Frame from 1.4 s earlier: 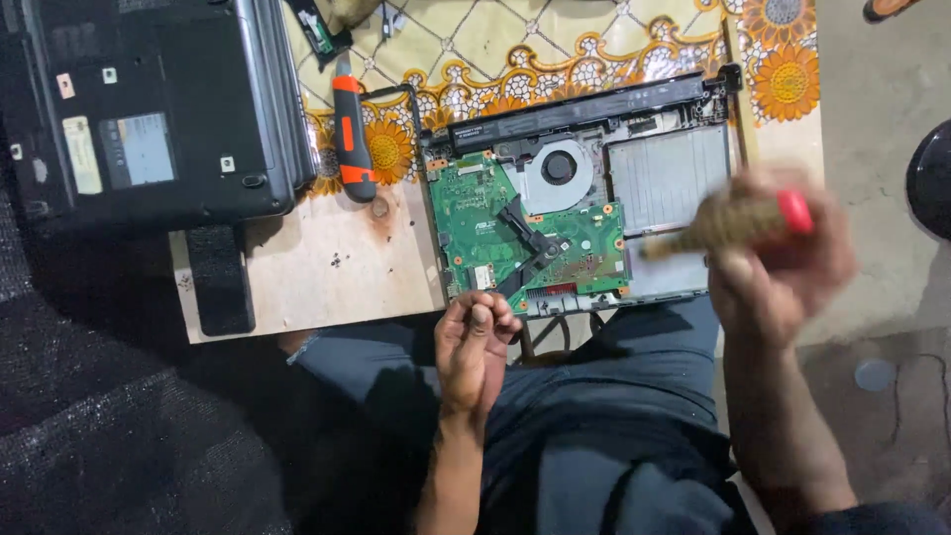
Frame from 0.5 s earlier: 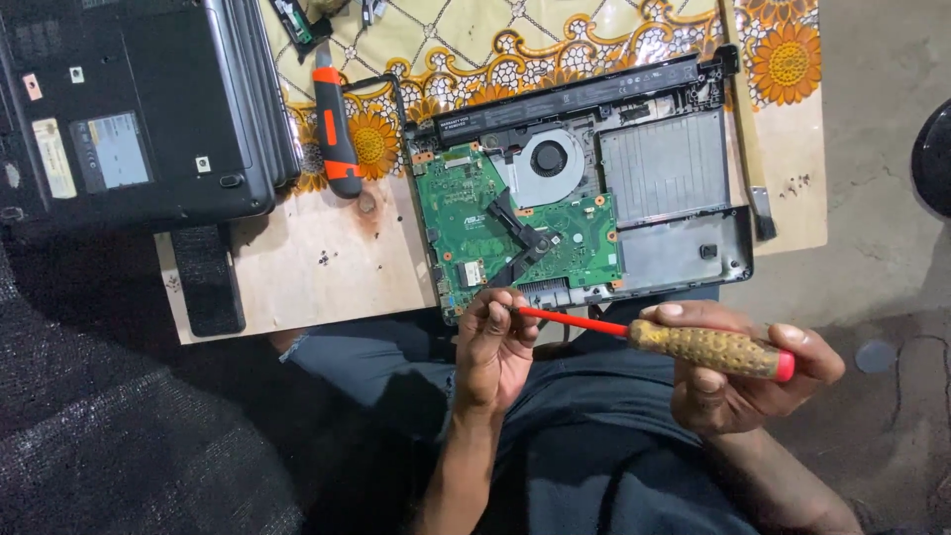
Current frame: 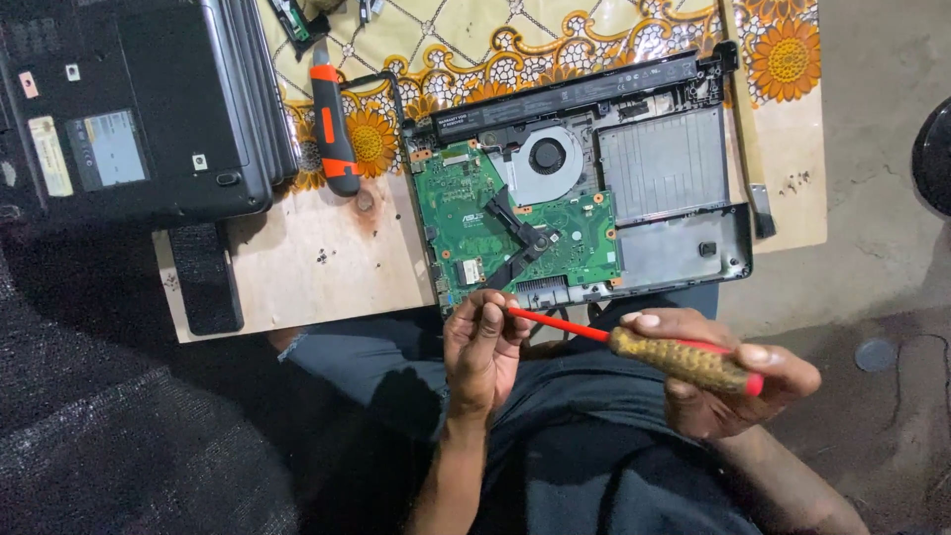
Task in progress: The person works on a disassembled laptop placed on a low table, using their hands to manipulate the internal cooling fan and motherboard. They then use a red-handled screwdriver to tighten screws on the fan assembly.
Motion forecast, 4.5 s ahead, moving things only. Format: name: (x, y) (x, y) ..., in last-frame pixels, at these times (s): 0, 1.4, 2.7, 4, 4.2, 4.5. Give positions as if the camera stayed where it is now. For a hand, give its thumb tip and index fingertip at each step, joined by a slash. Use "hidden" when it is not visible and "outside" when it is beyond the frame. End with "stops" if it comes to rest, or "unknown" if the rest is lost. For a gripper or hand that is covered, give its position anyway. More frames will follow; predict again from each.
red screwdriver with yellowish wrapped handle: (639, 346) (648, 305) (738, 166) (690, 121) (688, 119) (677, 116)
left hand: (496, 311)/(504, 304) (488, 293)/(505, 270) (579, 180)/(561, 141) (578, 179)/(545, 141) stops
right hand: (683, 385)/(744, 359) (675, 332)/(733, 297) (766, 192)/(834, 168) (702, 154)/(775, 123) (695, 154)/(771, 121) (680, 149)/(750, 111)

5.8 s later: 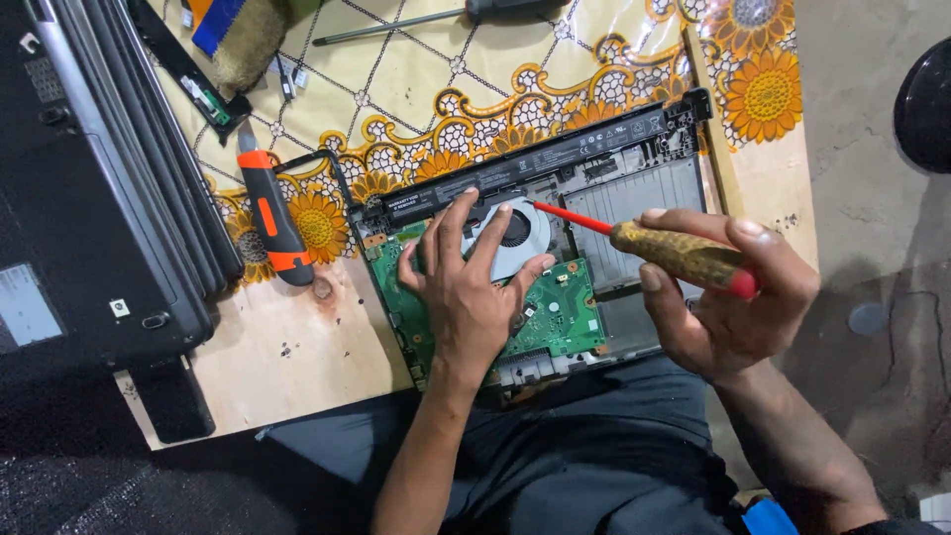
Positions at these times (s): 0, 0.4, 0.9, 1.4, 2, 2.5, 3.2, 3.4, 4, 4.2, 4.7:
red screwdriver with yellowish wrapped handle: (640, 244) (671, 317) (668, 420) (661, 383) (660, 346) (693, 315) (621, 323) (610, 326) (589, 324) (586, 327) (564, 343)
left hand: (550, 256)/(511, 214) (520, 288)/(517, 261) (504, 394)/(514, 387) (509, 388)/(522, 376) (505, 378)/(515, 338) (478, 296)/(494, 258) (478, 304)/(499, 257) stops
right hand: (648, 274)/(731, 243) (698, 354)/(815, 320) (716, 453)/(796, 410) (704, 403)/(783, 359) (708, 356)/(763, 320) (744, 330)/(806, 300) (646, 349)/(716, 332) (633, 352)/(699, 339) (609, 349)/(672, 340) (606, 348)/(667, 341) (575, 368)/(616, 362)

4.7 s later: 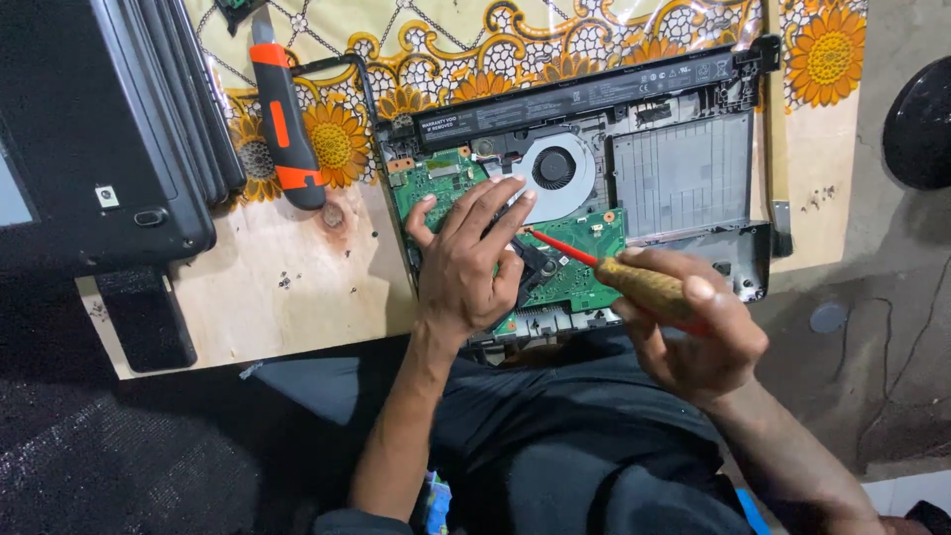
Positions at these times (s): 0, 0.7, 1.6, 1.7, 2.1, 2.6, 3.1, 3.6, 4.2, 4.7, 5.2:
red screwdriver with yellowish wrapped handle: (624, 278) (547, 286) (571, 267) (567, 280) (558, 308) (557, 295) (559, 301) (556, 305) (560, 279) (567, 283) (671, 215)
right hand: (624, 309)/(697, 293) (556, 316)/(551, 300) (578, 309)/(604, 285) (600, 305)/(614, 299) (536, 349)/(580, 333) (550, 329)/(593, 308) (553, 326)/(603, 323) (535, 338)/(603, 317) (541, 308)/(601, 293) (563, 294)/(602, 286) (686, 224)/(769, 215)

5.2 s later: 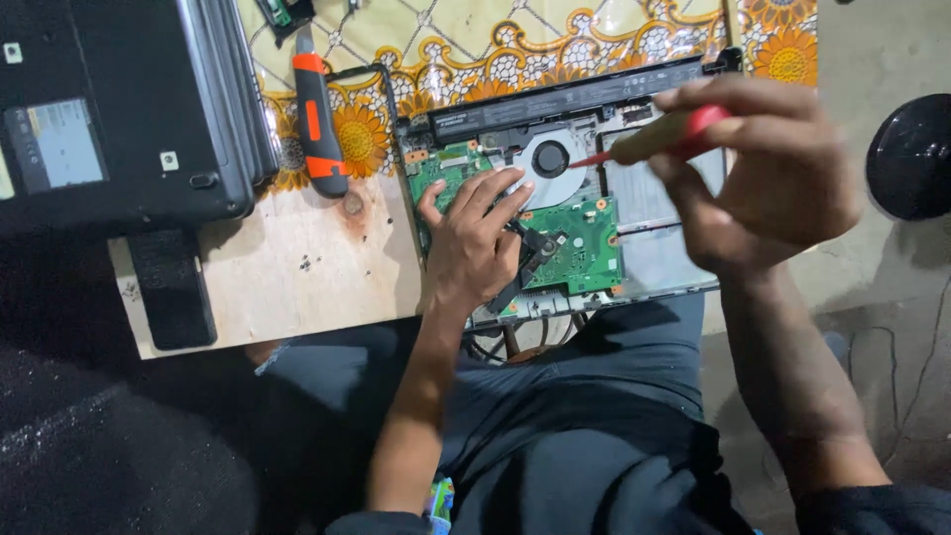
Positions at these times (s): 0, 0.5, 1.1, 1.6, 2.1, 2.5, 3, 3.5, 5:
red screwdriver with yellowish wrapped handle: (642, 144) (695, 47) (694, 38) (689, 37) (680, 44) (679, 46) (646, 44) (633, 50) (672, 60)
right hand: (656, 154)/(715, 133) (702, 92)/(778, 65) (686, 92)/(750, 67) (680, 95)/(746, 71) (675, 93)/(737, 68) (664, 94)/(726, 68) (611, 83)/(637, 67) (578, 102)/(622, 69) (630, 44)/(680, 57)

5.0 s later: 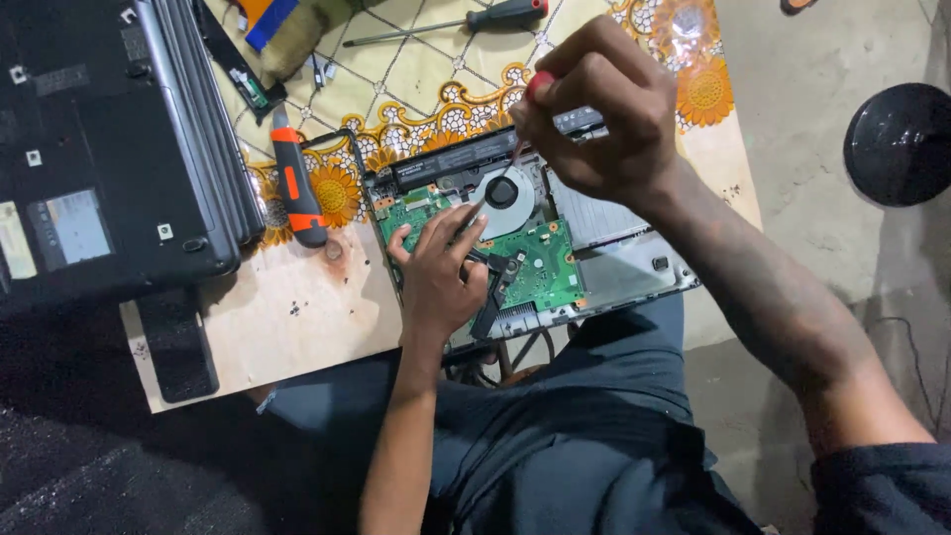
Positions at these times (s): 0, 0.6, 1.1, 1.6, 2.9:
red screwdriver with yellowish wrapped handle: (530, 111) (631, 212) (420, 373) (284, 370) (289, 350)
black angled laptop bracket: (499, 266) (499, 266) (499, 266) (496, 273) (549, 254)
left hand: (474, 266)/(487, 223) (467, 273)/(478, 223) (424, 384)/(438, 344) (297, 363)/(249, 367) (454, 334)/(440, 306)
right hand: (520, 98)/(558, 103) (652, 259)/(674, 249) (481, 407)/(497, 383) (499, 337)/(491, 272) (529, 342)/(557, 227)

